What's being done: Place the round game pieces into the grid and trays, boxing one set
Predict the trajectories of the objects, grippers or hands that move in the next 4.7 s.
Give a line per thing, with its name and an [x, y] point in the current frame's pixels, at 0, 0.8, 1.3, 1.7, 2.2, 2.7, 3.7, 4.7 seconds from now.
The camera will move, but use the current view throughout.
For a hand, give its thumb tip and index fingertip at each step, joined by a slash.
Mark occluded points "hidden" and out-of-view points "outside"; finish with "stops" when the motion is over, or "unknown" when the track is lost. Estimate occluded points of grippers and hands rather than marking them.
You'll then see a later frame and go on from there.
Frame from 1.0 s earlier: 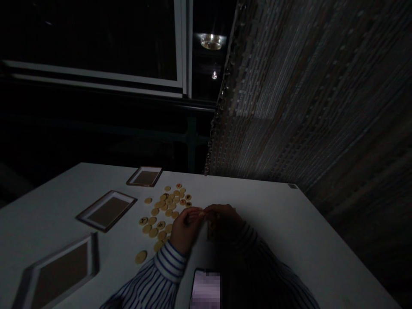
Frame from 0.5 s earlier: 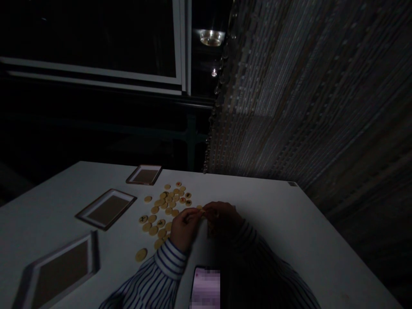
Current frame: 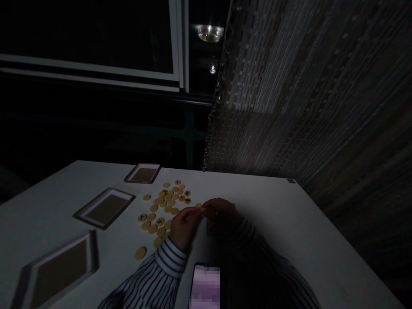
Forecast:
round wooden game piece: [202, 209] [202, 209] [203, 208] [218, 199] hidden hidden hidden hidden
right hand: [204, 212]/[201, 208] [202, 215]/[200, 210] [204, 214]/[203, 209] [219, 203]/[217, 195] [221, 210]/[220, 206] [219, 212]/[221, 210] [220, 213]/[222, 213] [220, 215]/[222, 214]

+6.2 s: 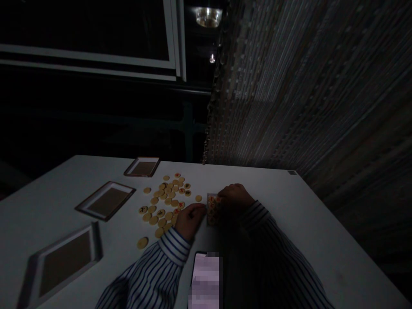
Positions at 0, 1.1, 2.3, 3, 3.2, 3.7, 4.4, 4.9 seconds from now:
round wooden game piece: [144, 209] [144, 209] [143, 208] [144, 208] [143, 208] [140, 204] [142, 203] [162, 206]
left hand: [205, 209]/[205, 207] [185, 215]/[187, 213] [142, 209]/[144, 202] [143, 210]/[146, 203] [142, 212]/[146, 204] [140, 206]/[140, 198] [144, 207]/[141, 199] [164, 209]/[162, 200]
right hand: [222, 200]/[219, 197] [219, 196]/[212, 192] [160, 217]/[157, 213] [163, 218]/[159, 215] [163, 218]/[158, 215] [163, 218]/[157, 214] [172, 206]/[167, 201] [198, 191]/[192, 186]

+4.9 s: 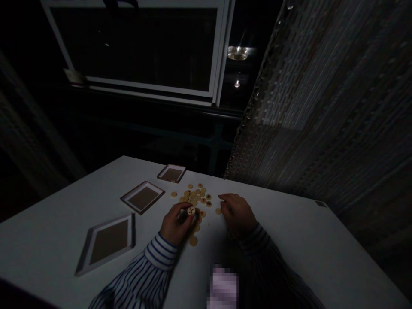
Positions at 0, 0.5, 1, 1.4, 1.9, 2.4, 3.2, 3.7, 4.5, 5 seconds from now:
round wooden game piece: [191, 210] [208, 209] [220, 207] [221, 212] stops
left hand: [192, 214]/[191, 205] [209, 213]/[207, 204] [221, 212]/[218, 202] [221, 218]/[218, 207] [222, 216]/[219, 213] [218, 214]/[218, 213] [217, 214]/[217, 213] [216, 213]/[216, 211] [219, 214]/[218, 212] [219, 215]/[216, 213]
right hand: [223, 203]/[218, 197] [235, 202]/[230, 195] [233, 205]/[228, 200] [225, 213]/[221, 210] [224, 214]/[220, 213] stops

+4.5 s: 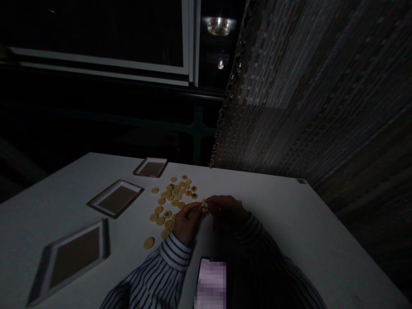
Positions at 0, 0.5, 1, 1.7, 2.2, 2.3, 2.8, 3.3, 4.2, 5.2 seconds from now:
round wooden game piece: [205, 207] [205, 208] [205, 208] [205, 208] [204, 206] [204, 206] [205, 206] [215, 199] hidden hidden
left hand: [203, 207]/[202, 205] [203, 208]/[201, 205] [204, 209]/[203, 206] [203, 208]/[202, 206] [203, 207]/[201, 204] [202, 207]/[201, 204] [203, 208]/[202, 204] [207, 209]/[205, 208] [206, 215]/[208, 212] [206, 215]/[208, 212]
right hand: [210, 205]/[205, 203] [210, 207]/[204, 206] [210, 206]/[205, 204] [210, 205]/[206, 202] [206, 210]/[202, 205] [205, 212]/[202, 205] [205, 213]/[203, 204] [217, 204]/[213, 195] [219, 207]/[219, 203] [221, 209]/[221, 207]

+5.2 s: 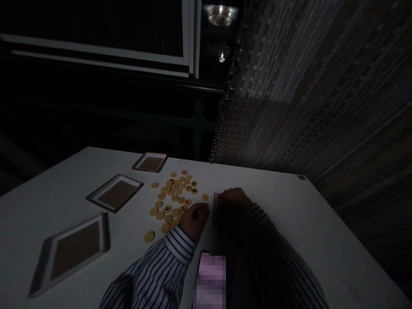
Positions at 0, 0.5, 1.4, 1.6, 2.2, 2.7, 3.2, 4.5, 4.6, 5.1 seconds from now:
left hand: [206, 210]/[208, 207] [207, 211]/[208, 207] [207, 211]/[208, 208] [207, 211]/[208, 208] [207, 212]/[209, 208] [208, 211]/[209, 208] [208, 211]/[208, 208] [153, 193]/[153, 188] [153, 195]/[154, 188] [150, 194]/[151, 188]
right hand: [221, 204]/[221, 202] [220, 204]/[221, 203] [220, 204]/[222, 204] [220, 205]/[221, 204] [221, 204]/[222, 205] [229, 191]/[227, 192] [237, 185]/[233, 182] [204, 188]/[199, 187] [197, 184]/[193, 184] [171, 181]/[167, 181]

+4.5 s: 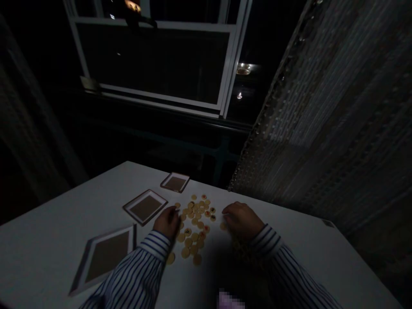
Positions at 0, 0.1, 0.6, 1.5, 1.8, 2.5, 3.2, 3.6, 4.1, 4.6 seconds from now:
round wooden game piece: [191, 204] [191, 204] [191, 205] [188, 199] [184, 202] [178, 208] [175, 207] [175, 213] stops
right hand: [227, 217]/[222, 215] [220, 212]/[216, 211] [194, 204]/[190, 204] [186, 200]/[186, 199] [182, 201]/[182, 202] [176, 203]/[177, 205] [188, 196]/[188, 198] [193, 204]/[190, 204] [191, 211]/[189, 210] [190, 213]/[189, 210]

